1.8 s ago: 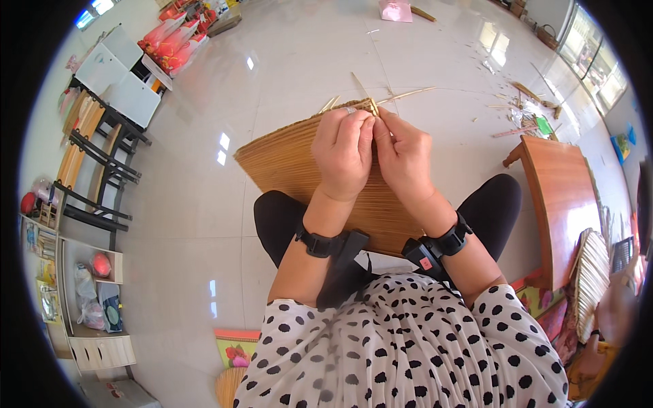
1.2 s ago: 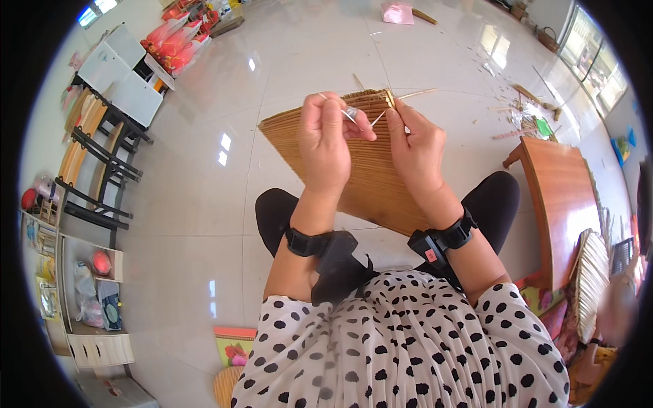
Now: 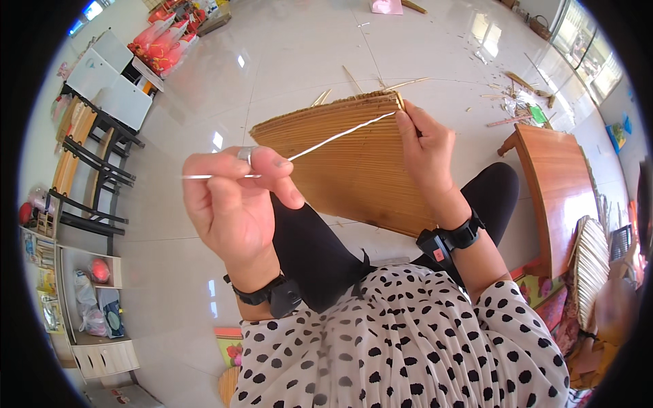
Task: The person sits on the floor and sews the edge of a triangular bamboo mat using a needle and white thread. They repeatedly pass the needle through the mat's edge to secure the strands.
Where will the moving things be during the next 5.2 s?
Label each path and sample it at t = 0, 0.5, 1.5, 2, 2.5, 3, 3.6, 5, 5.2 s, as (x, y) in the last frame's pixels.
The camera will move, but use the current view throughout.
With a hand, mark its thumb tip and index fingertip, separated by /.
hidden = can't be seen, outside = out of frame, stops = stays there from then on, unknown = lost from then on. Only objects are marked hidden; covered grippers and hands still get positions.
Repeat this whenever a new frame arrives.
bamboo mat: (352, 163) (359, 166) (343, 175) (355, 181) (353, 182) (347, 183) (344, 185) (283, 204) (286, 205)
needle with white thread: (216, 176) (189, 176) (380, 129) (367, 139) (369, 149) (378, 150) (373, 153) (285, 230) (283, 245)
left hand: (207, 184)/(238, 164) (203, 180)/(223, 166) (364, 153)/(375, 128) (362, 168)/(366, 130) (358, 172)/(364, 144) (365, 173)/(373, 147) (360, 176)/(368, 150) (271, 254)/(279, 234) (268, 264)/(277, 246)
right hand: (398, 114)/(399, 103) (393, 115)/(394, 106) (397, 127)/(397, 112) (389, 131)/(396, 117) (391, 133)/(396, 125) (392, 135)/(396, 127) (387, 138)/(391, 130) (302, 220)/(295, 207) (301, 231)/(296, 219)

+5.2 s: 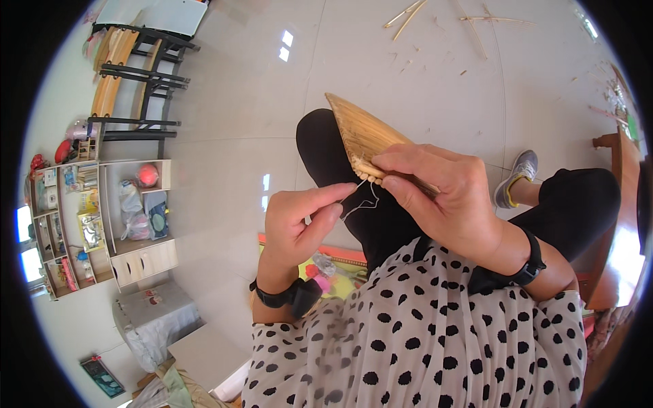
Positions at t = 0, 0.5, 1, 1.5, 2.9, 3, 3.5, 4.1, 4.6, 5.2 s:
bamboo mat: (372, 138) (369, 136) (367, 134) (366, 135) (363, 137) (362, 137) (361, 134) stops
needle with white thread: (357, 187) (351, 196) (356, 191) (362, 186) (377, 176) (378, 173) (376, 170) (376, 160) stops
left hand: (332, 207)/(349, 188) (335, 208)/(348, 190) (344, 196)/(356, 183) (352, 192)/(359, 182) (352, 188)/(356, 183) (351, 187)/(356, 182) (348, 187)/(351, 183) (349, 175)/(335, 167) (349, 155)/(322, 149) (348, 155)/(322, 146)
right hand: (388, 179)/(384, 162) (383, 188)/(376, 170) (384, 183)/(379, 165) (385, 181)/(378, 165) (383, 178)/(380, 163) (382, 177)/(379, 162) (381, 174)/(379, 160) (372, 172)/(373, 162) (365, 174)/(369, 161) (365, 177)/(371, 161)

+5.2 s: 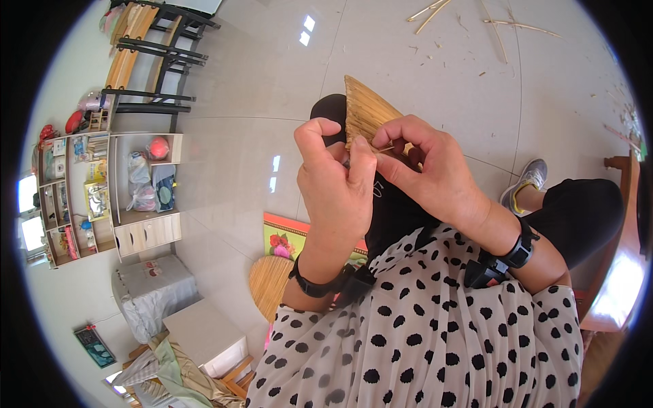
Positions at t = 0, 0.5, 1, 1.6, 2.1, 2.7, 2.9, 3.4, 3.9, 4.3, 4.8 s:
bamboo mat: (372, 117) (370, 115) (401, 141) (450, 88) (539, 61) (519, 99) (511, 99) (503, 80) (505, 65) (533, 108) (533, 105)
needle with white thread: (382, 149) (386, 140) (412, 115) (427, 16) (542, 35) (555, 100) (546, 111) (539, 85) (539, 69) (517, 35) (398, 7)
left hand: (358, 140)/(333, 129) (352, 137)/(330, 117) (354, 118)/(376, 96) (402, 52)/(399, 35) (525, 94)/(511, 92) (540, 166)/(544, 145) (539, 161)/(546, 140) (548, 99)/(544, 92) (546, 73)/(542, 79) (501, 21)/(510, 22) (414, 28)/(430, 29)
right hand: (372, 163)/(380, 148) (372, 154)/(378, 138) (400, 129)/(404, 113) (514, 168)/(508, 162) (543, 103)/(547, 86) (564, 124)/(567, 122) (562, 124)/(565, 122) (554, 107)/(559, 107) (558, 88)/(560, 99) (581, 95)/(580, 103) (585, 108)/(584, 112)

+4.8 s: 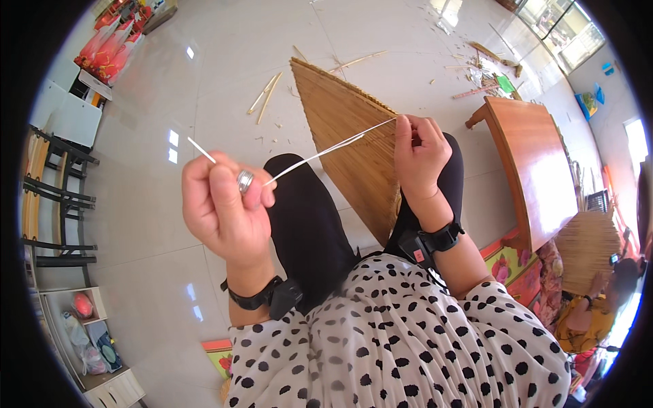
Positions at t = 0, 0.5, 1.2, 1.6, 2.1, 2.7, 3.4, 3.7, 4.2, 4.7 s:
bamboo mat: (355, 148) (353, 149) (353, 136) (345, 130) (342, 130) (341, 130) (342, 134) (329, 141) (328, 152) (333, 160)
needle with white thread: (206, 154) (207, 160) (346, 149) (382, 142) (383, 140) (384, 142) (379, 147) (338, 166) (307, 208) (303, 220)
left hand: (222, 166)/(233, 160) (213, 163)/(221, 159) (343, 149)/(342, 147) (370, 154)/(369, 147) (370, 155)/(369, 148) (369, 157)/(369, 149) (365, 163)/(365, 156) (323, 179)/(326, 169) (293, 211)/(302, 200) (292, 223)/(298, 209)
right hand: (401, 116)/(403, 119) (397, 136)/(400, 136) (402, 123)/(403, 129) (409, 125)/(406, 136) (407, 125)/(406, 139) (406, 126)/(404, 140) (388, 136)/(392, 138) (341, 173)/(354, 152) (319, 212)/(335, 183) (323, 216)/(337, 190)

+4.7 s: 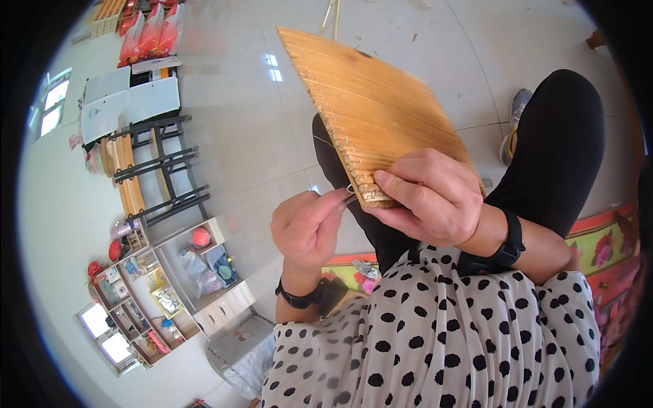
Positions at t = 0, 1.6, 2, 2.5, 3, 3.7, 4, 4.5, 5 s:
bamboo mat: (380, 120) (382, 120) (382, 119) (353, 100) (366, 91) (387, 70) (381, 65) stops
needle with white thread: (350, 199) (352, 188) (356, 191) (386, 141) (416, 120) (408, 116) (434, 92) (434, 89) (430, 94)
left hand: (340, 200)/(339, 190) (342, 190)/(344, 185) (349, 191)/(347, 186) (375, 150)/(370, 150) (402, 130)/(401, 127) (385, 137)/(381, 131) (408, 118)/(406, 107) (410, 118)/(406, 105) (411, 128)/(404, 113)
right hand: (370, 200)/(380, 174) (376, 192)/(381, 168) (379, 188)/(385, 169) (403, 142)/(413, 121) (425, 114)/(440, 110) (474, 61)/(487, 57) (475, 64)/(486, 65) stops

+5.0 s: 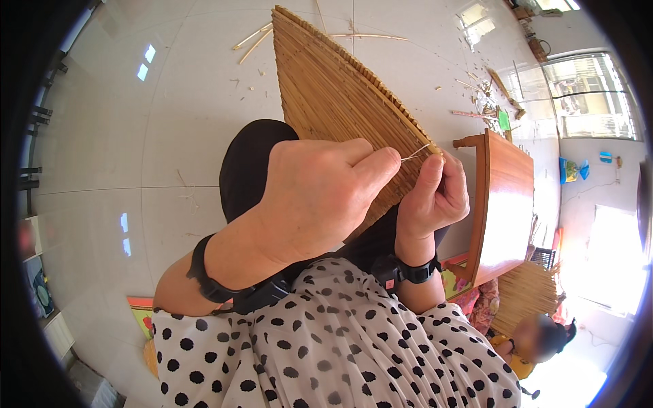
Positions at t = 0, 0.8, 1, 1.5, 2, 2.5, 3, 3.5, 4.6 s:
bamboo mat: (345, 114) (346, 121) (349, 128) (344, 141) (347, 146) (348, 147) (348, 150) stops
needle with white thread: (408, 158) (395, 160) (373, 164) (314, 195) (303, 205) (303, 206) (296, 206) (288, 206) (309, 208)
left hand: (371, 176)/(381, 163) (356, 165)/(372, 157) (336, 165)/(354, 159) (298, 192)/(310, 183) (291, 205)/(309, 194) (285, 211)/(310, 191) (284, 202)/(295, 193) (269, 200)/(282, 195) (286, 205)/(292, 199)
right hand: (425, 150)/(428, 152) (397, 161)/(414, 155) (370, 176)/(395, 159) (334, 200)/(361, 180) (330, 213)/(360, 190) (328, 214)/(360, 188) (330, 214)/(353, 187) (329, 215)/(352, 189) (325, 219)/(350, 196)

